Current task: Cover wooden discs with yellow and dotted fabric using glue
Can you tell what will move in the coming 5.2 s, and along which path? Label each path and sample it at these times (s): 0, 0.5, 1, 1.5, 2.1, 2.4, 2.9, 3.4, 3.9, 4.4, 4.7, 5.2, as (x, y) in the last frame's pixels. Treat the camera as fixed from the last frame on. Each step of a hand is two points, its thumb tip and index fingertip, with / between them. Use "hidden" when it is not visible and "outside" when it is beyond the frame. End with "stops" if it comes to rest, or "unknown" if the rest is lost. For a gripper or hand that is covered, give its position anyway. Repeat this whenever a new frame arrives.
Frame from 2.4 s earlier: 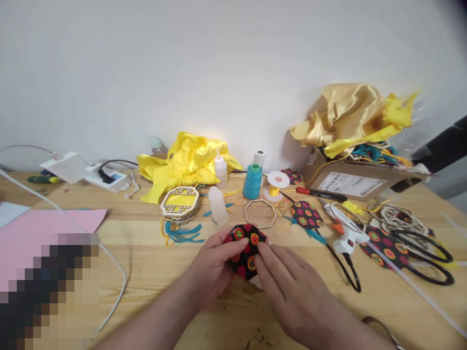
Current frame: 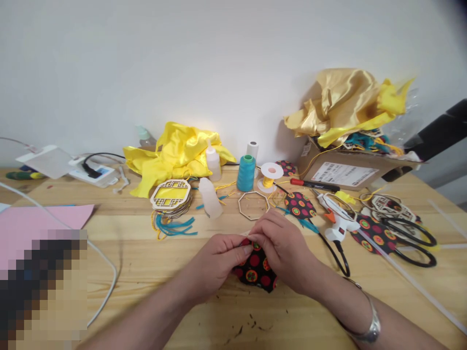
black dotted fabric piece: (255, 264) (258, 264) (253, 255) (252, 257) (250, 261) (250, 260) (251, 253) (240, 240) (238, 232) (242, 233) (242, 228) (239, 255)
left hand: (257, 249)/(264, 259) (259, 250)/(271, 259) (253, 244)/(264, 241) (254, 246)/(268, 239) (251, 242)/(259, 255) (250, 241)/(262, 245) (249, 241)/(261, 246) (240, 222)/(248, 220) (233, 216)/(241, 211) (245, 227)/(249, 219) (246, 230)/(247, 219) (254, 250)/(250, 233)
right hand: (253, 231)/(253, 244) (253, 229)/(257, 243) (266, 215)/(264, 225) (257, 234)/(253, 237) (254, 245)/(250, 243) (255, 236)/(251, 240) (255, 231)/(251, 239) (261, 288)/(273, 308) (257, 328)/(266, 319) (255, 226)/(266, 240) (259, 222)/(261, 235) (251, 245)/(257, 252)

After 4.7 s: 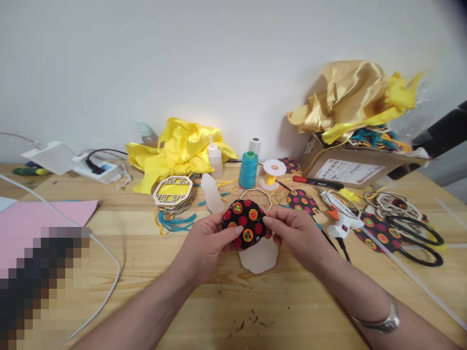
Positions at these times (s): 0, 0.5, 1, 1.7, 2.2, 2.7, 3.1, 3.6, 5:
black dotted fabric piece: (244, 225) (241, 251) (241, 251) (240, 256) (241, 256) (241, 257) (254, 230) (259, 241) (259, 246)
left hand: (248, 227)/(249, 215) (256, 247)/(253, 230) (253, 239)/(251, 238) (251, 234)/(256, 238) (251, 237)/(258, 235) (252, 239)/(258, 240) (251, 233)/(251, 219) (252, 237)/(249, 239) (247, 245)/(244, 251)
right hand: (261, 219)/(263, 232) (253, 242)/(259, 248) (254, 239)/(257, 248) (260, 229)/(257, 232) (261, 237)/(253, 241) (258, 229)/(251, 227) (271, 215)/(269, 222) (267, 228)/(271, 234) (276, 234)/(279, 242)

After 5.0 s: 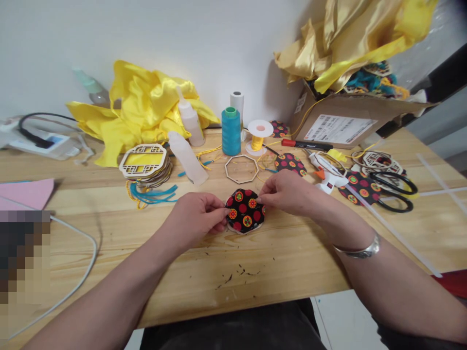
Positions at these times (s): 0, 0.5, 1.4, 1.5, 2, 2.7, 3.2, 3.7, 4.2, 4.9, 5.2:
left hand: (231, 211)/(228, 216) (230, 211)/(227, 219) (240, 216)/(241, 206) (240, 219)/(241, 206) (237, 221)/(239, 204) (246, 241)/(234, 176) (242, 230)/(234, 177) (238, 222)/(227, 176) (215, 199)/(227, 196) (238, 220)/(242, 225) (237, 222)/(248, 231)
right hand: (260, 198)/(264, 205) (261, 199)/(265, 206) (256, 212)/(243, 206) (256, 213)/(243, 206) (258, 213)/(245, 204) (273, 187)/(258, 181) (268, 192)/(254, 186) (266, 182)/(256, 176) (245, 195)/(239, 200) (247, 217)/(247, 222) (248, 220)/(246, 224)

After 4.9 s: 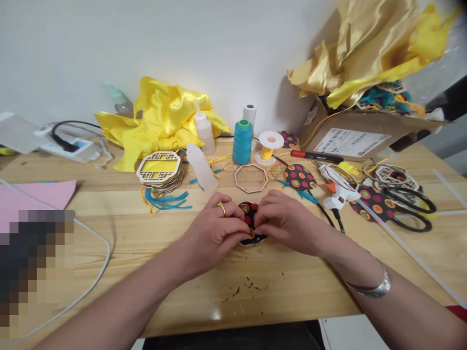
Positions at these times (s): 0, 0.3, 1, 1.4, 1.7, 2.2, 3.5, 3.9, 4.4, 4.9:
left hand: (248, 230)/(252, 235) (248, 232)/(258, 242) (245, 236)/(253, 242) (244, 235)/(255, 240) (244, 234)/(255, 240) (243, 235)/(255, 239) (237, 221)/(242, 209) (237, 222)/(241, 209) (241, 229)/(247, 230) (230, 209)/(232, 213)
right hand: (257, 227)/(257, 232) (258, 231)/(256, 235) (273, 204)/(262, 203) (277, 204)/(266, 201) (276, 204)/(264, 201) (266, 217)/(253, 212) (262, 218)/(257, 215) (261, 221)/(258, 217) (264, 218)/(258, 224) (269, 211)/(253, 208)

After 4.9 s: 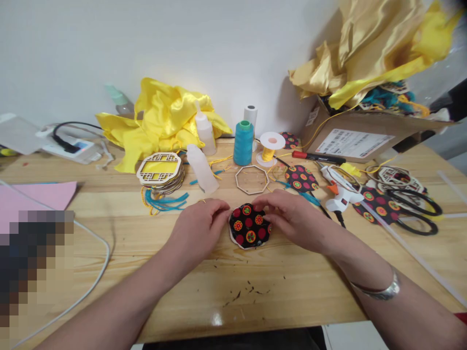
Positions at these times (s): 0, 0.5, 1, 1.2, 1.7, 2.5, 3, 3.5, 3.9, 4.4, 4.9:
left hand: (231, 211)/(232, 215) (237, 216)/(229, 219) (235, 216)/(229, 220) (235, 216)/(230, 220) (233, 215)/(230, 221) (244, 224)/(254, 223) (253, 250)/(251, 239) (246, 245)/(253, 243) (246, 243)/(255, 245) (245, 244)/(252, 250) (242, 224)/(248, 228)
right hand: (270, 213)/(254, 210) (276, 201)/(266, 199) (276, 203)/(264, 203) (275, 203)/(263, 203) (276, 204)/(264, 203) (266, 208)/(255, 209) (262, 239)/(256, 244) (260, 242)/(256, 249) (262, 242)/(260, 252) (262, 241)/(260, 253) (265, 214)/(255, 214)

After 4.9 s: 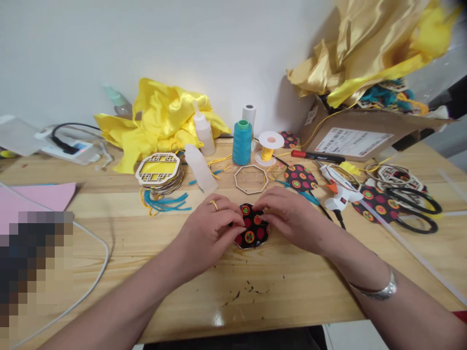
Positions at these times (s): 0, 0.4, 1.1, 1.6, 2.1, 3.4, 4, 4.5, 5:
black dotted fabric piece: (250, 226) (248, 225) (248, 225) (248, 226) (248, 226) (247, 225) (243, 230) (238, 231) (239, 224)
plain pale wooden disc: (248, 228) (248, 228) (248, 228) (248, 228) (248, 228) (246, 228) (242, 233) (236, 235) (238, 228)
left hand: (241, 224)/(247, 227) (246, 240)/(249, 219) (244, 242)/(249, 221) (234, 217)/(241, 213) (237, 223)/(241, 219) (223, 204)/(227, 198) (227, 207)/(227, 194) (242, 223)/(244, 220) (242, 219)/(247, 211)
right hand: (264, 214)/(254, 213) (261, 233)/(249, 218) (260, 237)/(249, 219) (258, 222)/(244, 215) (256, 224)/(244, 219) (251, 255)/(242, 201) (249, 252)/(240, 203) (247, 259)/(237, 197) (247, 220)/(248, 217)

